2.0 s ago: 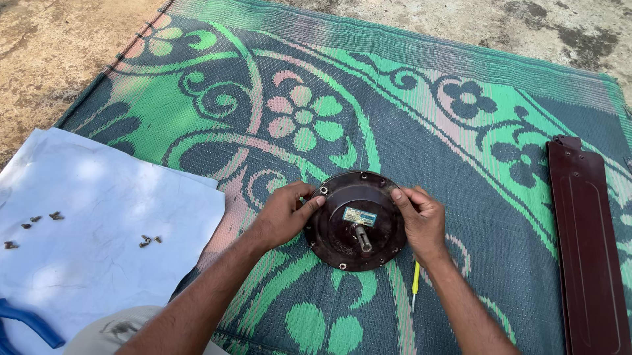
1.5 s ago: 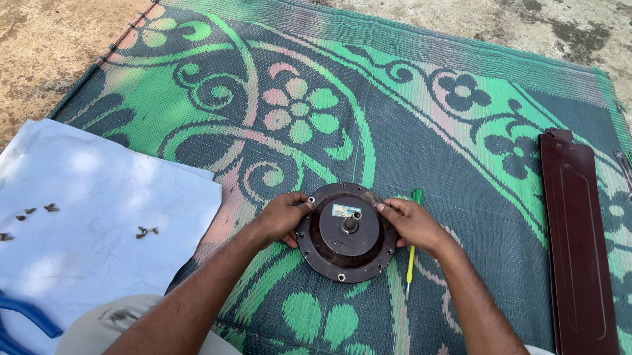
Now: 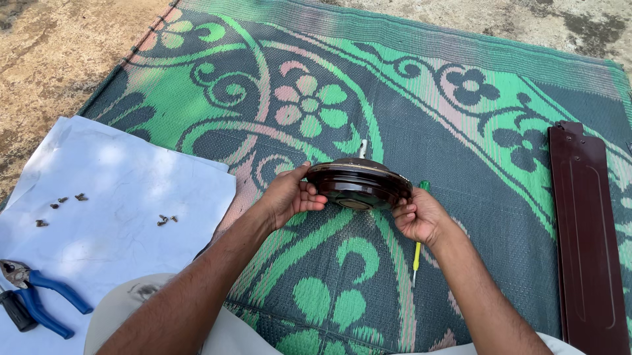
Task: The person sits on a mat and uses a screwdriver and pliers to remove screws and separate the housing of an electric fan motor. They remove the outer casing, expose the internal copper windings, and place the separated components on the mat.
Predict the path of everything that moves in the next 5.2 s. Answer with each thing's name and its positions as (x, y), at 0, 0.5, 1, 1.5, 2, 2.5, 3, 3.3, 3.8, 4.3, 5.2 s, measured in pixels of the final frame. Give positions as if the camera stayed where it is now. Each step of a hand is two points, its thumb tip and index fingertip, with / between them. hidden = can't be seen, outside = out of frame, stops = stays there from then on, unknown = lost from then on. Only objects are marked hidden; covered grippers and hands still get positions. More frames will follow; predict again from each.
round maroon fan motor: (357, 184) (358, 184) (346, 187) (335, 182) (356, 186) (357, 190) (364, 187) (362, 192) (356, 188) (366, 196) (348, 192)
left hand: (303, 164)/(319, 179) (302, 164)/(318, 179) (293, 158)/(308, 182) (285, 175)/(296, 188) (305, 161)/(314, 180) (354, 178)/(347, 165) (338, 167)/(339, 160) (351, 175)/(353, 165) (340, 168)/(340, 161) (342, 175)/(350, 166) (329, 170)/(330, 168)
right hand: (400, 190)/(404, 196) (399, 189)/(401, 194) (394, 181)/(389, 186) (380, 186)/(374, 176) (396, 185)/(395, 173) (376, 195)/(376, 180) (397, 180)/(391, 172) (380, 188)/(379, 179) (387, 186)/(383, 177) (398, 194)/(394, 181) (390, 215)/(392, 208)

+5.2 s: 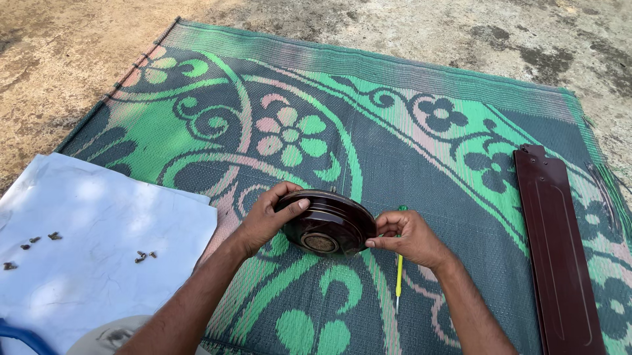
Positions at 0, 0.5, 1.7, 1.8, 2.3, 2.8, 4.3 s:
round maroon fan motor: (326, 223) (324, 220) (320, 232) (317, 235) (317, 246) (312, 247) (281, 258)
left hand: (305, 203)/(307, 200) (308, 228)/(308, 198) (285, 247)/(301, 196) (283, 248)/(290, 189) (284, 226)/(282, 222) (286, 219)/(283, 222) (273, 241)/(258, 204)
right hand: (369, 244)/(370, 237) (369, 239)/(368, 232) (360, 260)/(370, 249) (357, 261)/(366, 252) (350, 283)/(359, 254) (316, 250)/(322, 226) (37, 287)/(52, 263)

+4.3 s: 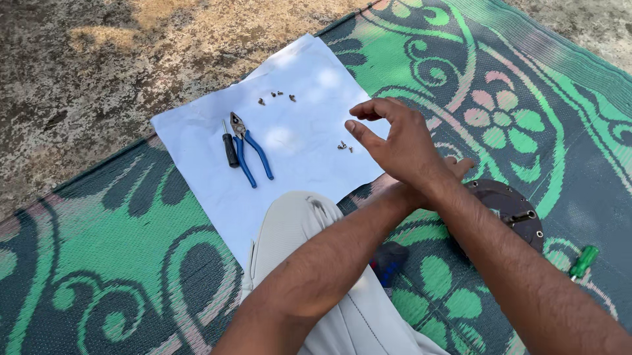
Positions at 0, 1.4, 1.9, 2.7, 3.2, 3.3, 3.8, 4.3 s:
round maroon fan motor: (500, 219) (482, 200) (482, 200) (482, 200) (482, 200) (511, 225) stops
blue-handled pliers: (248, 147) (261, 143) (268, 152) (390, 134) (570, 259) (568, 269) (535, 247) (535, 248)
short black-handled screwdriver: (229, 145) (241, 137) (244, 148) (280, 158) stops
left hand: (481, 201)/(483, 163) (256, 151)/(239, 137) (253, 156)/(238, 145) (351, 73)/(364, 72) (541, 188)/(556, 173) (529, 216)/(547, 198) (529, 226)/(527, 213) (528, 228)/(529, 214)
right hand: (353, 127)/(359, 116) (236, 147)/(252, 130) (266, 157)/(275, 143) (385, 140)/(389, 129) (556, 259)/(548, 242) (567, 268)/(555, 253) (548, 246)/(551, 228) (550, 246)/(545, 228)

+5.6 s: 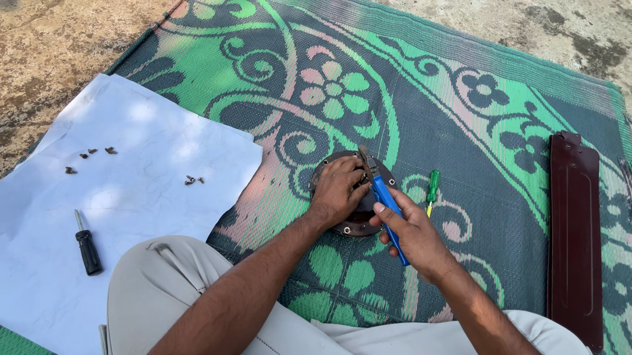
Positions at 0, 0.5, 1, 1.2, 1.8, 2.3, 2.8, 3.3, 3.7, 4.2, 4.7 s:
blue-handled pliers: (385, 202) (389, 199) (388, 193) (388, 203) (384, 197) (383, 197) (385, 195) (430, 192) (417, 197) (425, 201) (426, 208)
green and yellow screwdriver: (430, 207) (430, 207) (430, 207) (430, 207) (430, 207) (430, 207) (430, 207) (430, 207) (430, 207) (456, 219) (464, 238)
left hand: (371, 186)/(365, 175) (370, 185)/(366, 175) (371, 184)/(365, 175) (372, 184)/(367, 172) (370, 186)/(366, 177) (368, 186)/(365, 176) (370, 187)/(365, 176) (371, 186)/(365, 181) (369, 185)/(365, 182) (369, 185)/(365, 183) (357, 175)/(352, 157)
right hand: (378, 205)/(380, 188) (379, 204)/(380, 186) (383, 198)/(383, 182) (381, 205)/(381, 193) (378, 198)/(380, 182) (377, 198)/(375, 183) (382, 199)/(380, 187) (418, 208)/(442, 187) (417, 206)/(425, 189) (429, 216)/(433, 208) (385, 210)/(399, 189)

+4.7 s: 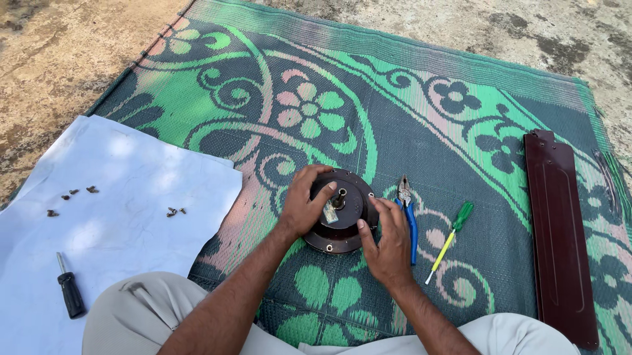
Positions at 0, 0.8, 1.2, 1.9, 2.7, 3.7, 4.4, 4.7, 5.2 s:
round maroon fan motor: (338, 211) (330, 205) (329, 205) (330, 182) (333, 195) (340, 211) (350, 221) stops
left hand: (332, 189)/(326, 171) (303, 183)/(294, 193) (301, 181)/(298, 191) (319, 161)/(314, 150) (365, 213)/(376, 189) (369, 242)/(382, 214) (308, 194)/(316, 195) (308, 194)/(326, 199) (309, 195)/(326, 199)
right hand: (362, 221)/(374, 199) (322, 204)/(339, 190) (307, 215)/(338, 190) (323, 187)/(346, 179) (349, 194)/(322, 182) (398, 203)/(376, 205) (382, 219)/(383, 213) (378, 213)/(405, 196) (359, 183)/(332, 164)

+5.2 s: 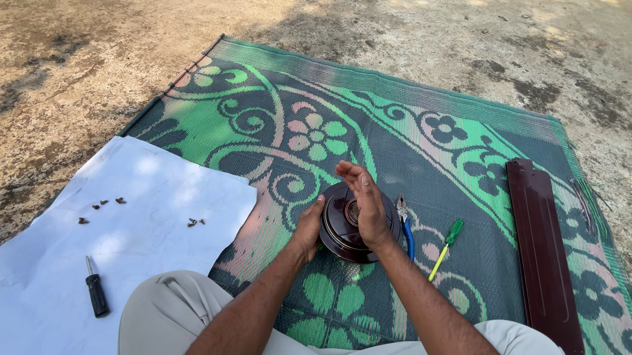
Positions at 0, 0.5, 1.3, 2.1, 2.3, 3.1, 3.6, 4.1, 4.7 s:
right hand: (365, 180)/(341, 168) (367, 177)/(342, 166) (341, 250)/(358, 189) (338, 247)/(357, 192) (339, 246)/(356, 196) (347, 241)/(372, 184) (342, 251)/(371, 192) (329, 243)/(374, 196) (328, 243)/(330, 194)

